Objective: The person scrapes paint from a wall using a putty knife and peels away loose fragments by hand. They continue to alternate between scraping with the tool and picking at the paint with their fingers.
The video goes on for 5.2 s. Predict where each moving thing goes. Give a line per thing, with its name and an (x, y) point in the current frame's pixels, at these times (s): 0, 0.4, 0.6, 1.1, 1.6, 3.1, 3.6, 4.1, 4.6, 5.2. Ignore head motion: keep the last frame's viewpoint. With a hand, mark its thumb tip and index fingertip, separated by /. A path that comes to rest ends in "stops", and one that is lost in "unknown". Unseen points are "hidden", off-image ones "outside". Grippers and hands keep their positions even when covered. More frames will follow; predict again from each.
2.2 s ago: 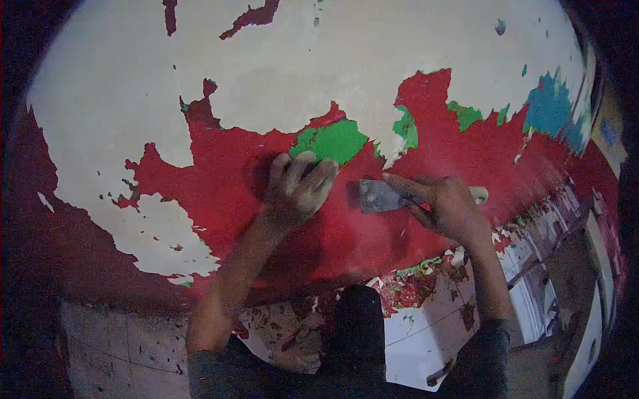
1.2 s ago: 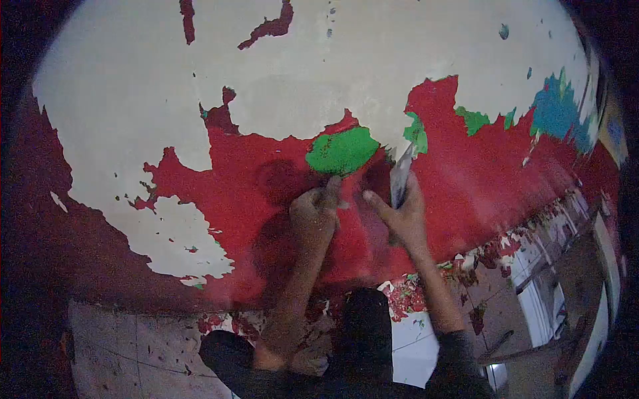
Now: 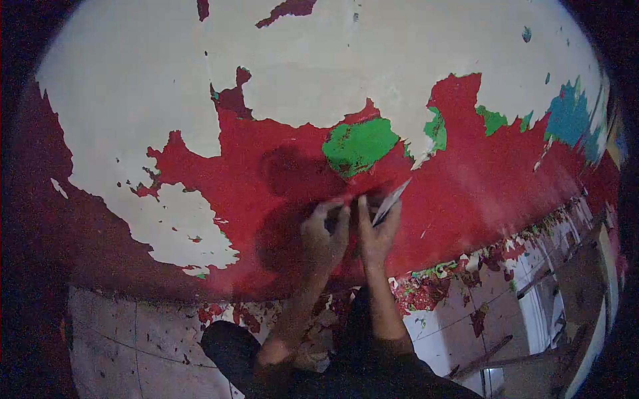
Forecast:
metal putty knife: (388, 204) (382, 176) (349, 204) (336, 186) (323, 193) (395, 158) (381, 155) (383, 150) stops
left hand: (343, 205)/(340, 210) (344, 172)/(332, 187) (314, 207)/(301, 218) (306, 181)/(328, 159) (294, 200)/(316, 178) (353, 125)/(361, 106) (352, 133)/(369, 106) (351, 136)/(371, 114) (353, 136)/(373, 112) (356, 138)/(373, 112)
right hand: (362, 201)/(379, 194) (349, 173)/(369, 167) (322, 213)/(335, 201) (319, 189)/(344, 172) (307, 205)/(332, 169) (391, 164)/(401, 150) (381, 168)/(388, 155) (385, 157)/(385, 149) (384, 158)/(387, 146) (385, 157)/(390, 144)

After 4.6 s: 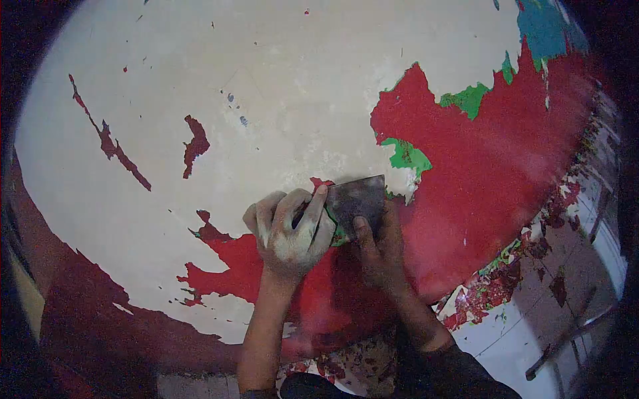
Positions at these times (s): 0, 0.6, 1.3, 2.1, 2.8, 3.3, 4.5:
metal putty knife: (358, 207) (360, 206) (365, 204) (371, 204) (356, 200) (362, 201) (382, 185)
left hand: (319, 214)/(321, 187) (324, 214)/(323, 185) (314, 214)/(312, 184) (309, 219)/(311, 192) (318, 213)/(315, 187) (309, 213)/(312, 187) (301, 214)/(300, 202)
right hand: (361, 218)/(364, 199) (360, 218)/(365, 196) (368, 214)/(373, 195) (370, 217)/(376, 198) (359, 212)/(367, 194) (366, 213)/(374, 194) (382, 197)/(387, 182)

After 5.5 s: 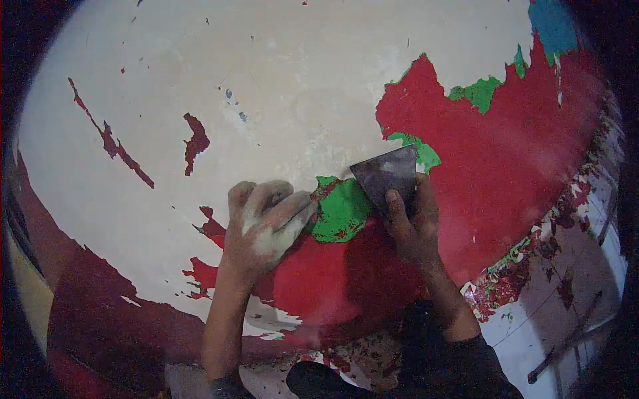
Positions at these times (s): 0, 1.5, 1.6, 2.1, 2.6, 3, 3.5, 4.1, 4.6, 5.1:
metal putty knife: (388, 183) (352, 209) (352, 210) (357, 211) (350, 208) (355, 216) (356, 205) (352, 228) (353, 209) (338, 245)
left hand: (300, 221)/(310, 204) (309, 229)/(310, 207) (307, 229)/(309, 208) (310, 232)/(300, 207) (311, 232)/(305, 203) (308, 240)/(303, 218) (314, 231)/(303, 199) (307, 239)/(306, 230) (312, 232)/(303, 213) (295, 248)/(292, 241)
right hand: (389, 195)/(397, 177) (356, 222)/(364, 205) (355, 223)/(362, 206) (359, 225)/(367, 208) (353, 221)/(360, 209) (357, 230)/(366, 212) (360, 220)/(369, 200) (359, 236)/(367, 217) (360, 222)/(368, 206) (349, 250)/(352, 240)

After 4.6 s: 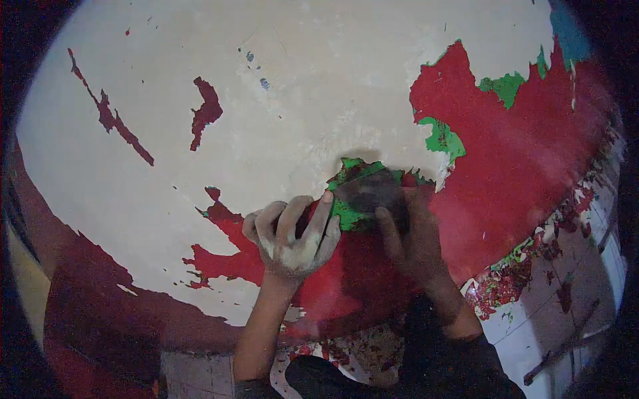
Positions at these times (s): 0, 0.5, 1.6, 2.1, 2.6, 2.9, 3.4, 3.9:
metal putty knife: (375, 197) (357, 235) (351, 229) (371, 210) (386, 208) (382, 210) (376, 216) (382, 215)
left hand: (329, 220)/(322, 198) (312, 236)/(310, 228) (313, 234)/(313, 233) (322, 212)/(307, 205) (317, 211)/(314, 215) (320, 243)/(313, 246) (332, 219)/(313, 212) (295, 238)/(284, 235)
right hand: (382, 210)/(391, 194) (368, 241)/(372, 230) (361, 239)/(366, 222) (375, 222)/(384, 204) (389, 221)/(399, 207) (385, 225)/(393, 211) (375, 230)/(382, 213) (383, 227)/(388, 214)

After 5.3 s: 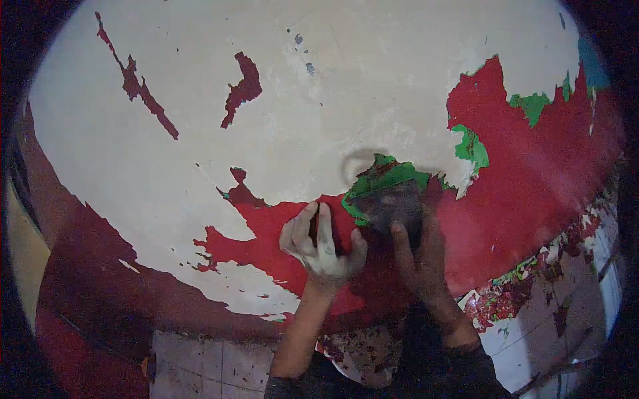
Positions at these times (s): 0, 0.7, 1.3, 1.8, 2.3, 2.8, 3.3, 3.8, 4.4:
metal putty knife: (392, 209) (379, 214) (381, 206) (371, 225) (376, 204) (370, 217) (374, 202) (366, 207) (372, 206)
left hand: (356, 229)/(322, 204) (353, 226)/(335, 200) (351, 228)/(325, 201) (353, 234)/(328, 212) (356, 227)/(322, 200) unknown
right hand: (396, 222)/(403, 207) (380, 228)/(389, 207) (387, 220)/(396, 203) (377, 237)/(380, 223) (384, 219)/(393, 200) (373, 233)/(377, 215) (380, 218)/(392, 198) (371, 226)/(380, 203) (380, 222)/(385, 206)

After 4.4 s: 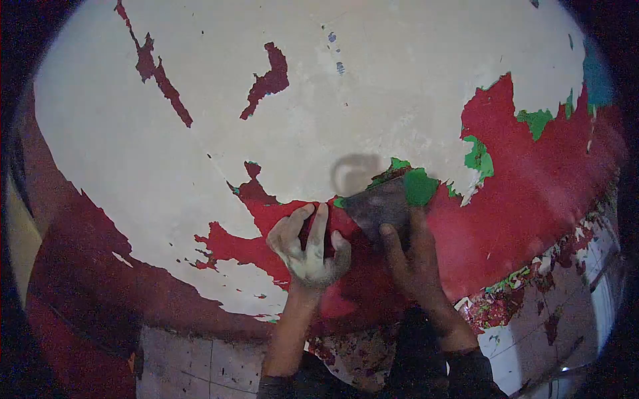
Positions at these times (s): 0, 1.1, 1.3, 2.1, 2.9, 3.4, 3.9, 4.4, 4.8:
metal putty knife: (380, 209) (375, 223) (376, 215) (381, 216) (396, 203) (371, 213) (384, 223) (357, 236) (381, 236)
left hand: (336, 230)/(321, 205) (327, 232)/(319, 207) (330, 227)/(327, 199) (322, 227)/(318, 232) (317, 219)/(330, 203) (318, 218)/(323, 207) (320, 225)/(328, 215) (314, 255)/(324, 243) (332, 240)/(337, 223)
right hand: (389, 225)/(393, 209) (372, 238)/(381, 219) (378, 229)/(385, 212) (385, 229)/(390, 215) (385, 219)/(400, 198) (350, 229)/(379, 203) (354, 235)/(382, 206) (336, 253)/(363, 221) (360, 247)/(376, 221)

